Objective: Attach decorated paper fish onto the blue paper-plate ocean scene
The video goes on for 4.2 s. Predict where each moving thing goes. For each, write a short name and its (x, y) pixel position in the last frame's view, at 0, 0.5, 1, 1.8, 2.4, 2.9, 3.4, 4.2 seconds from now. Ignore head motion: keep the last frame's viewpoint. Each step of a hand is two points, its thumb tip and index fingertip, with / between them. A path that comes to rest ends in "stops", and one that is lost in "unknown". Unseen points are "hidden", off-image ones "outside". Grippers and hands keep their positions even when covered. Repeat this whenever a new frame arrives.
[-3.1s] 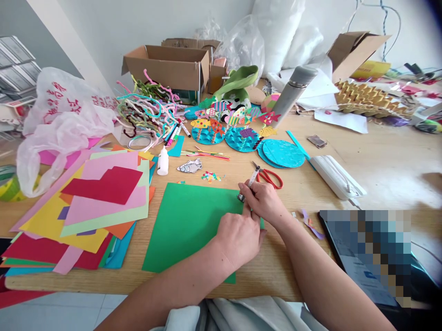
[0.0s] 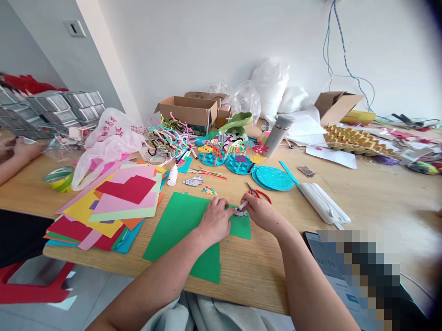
white-gray pen: (245, 203) (251, 201) (245, 202) (244, 202) (250, 193) (241, 180) (246, 187) (245, 190)
small black-and-white paper fish: (240, 211) (240, 211) (240, 211) (238, 212) (241, 203) (234, 191) (230, 192) (230, 192)
left hand: (228, 218)/(237, 213) (228, 218)/(236, 213) (226, 219)/(232, 210) (225, 219)/(231, 207) (225, 218)/(231, 203) (225, 218)/(229, 208) (226, 216)/(225, 207) (140, 198)/(142, 197)
right hand: (247, 203)/(241, 207) (244, 205)/(243, 203) (240, 213)/(238, 207) (240, 212)/(237, 207) (242, 204)/(242, 195) (235, 190)/(235, 184) (229, 187)/(237, 186) (230, 190)/(236, 190)

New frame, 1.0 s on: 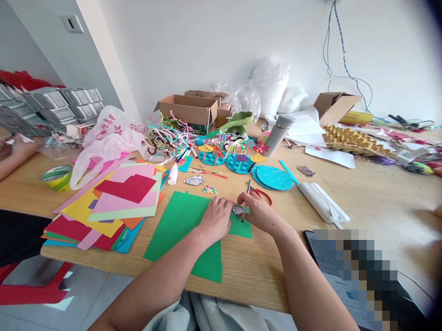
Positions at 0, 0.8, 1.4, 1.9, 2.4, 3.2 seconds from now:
white-gray pen: (246, 201) (246, 201) (252, 192) (242, 179) (248, 186) (247, 189)
small black-and-white paper fish: (240, 210) (239, 211) (243, 202) (235, 190) stops
left hand: (227, 218)/(234, 209) (226, 218)/(232, 206) (226, 217)/(232, 202) (227, 217)/(230, 207) (228, 215)/(227, 206) (140, 196)/(143, 196)
right hand: (241, 212)/(239, 206) (241, 211)/(238, 206) (243, 203)/(243, 194) (236, 189)/(236, 183) (231, 186)/(239, 185) (231, 189)/(238, 189)

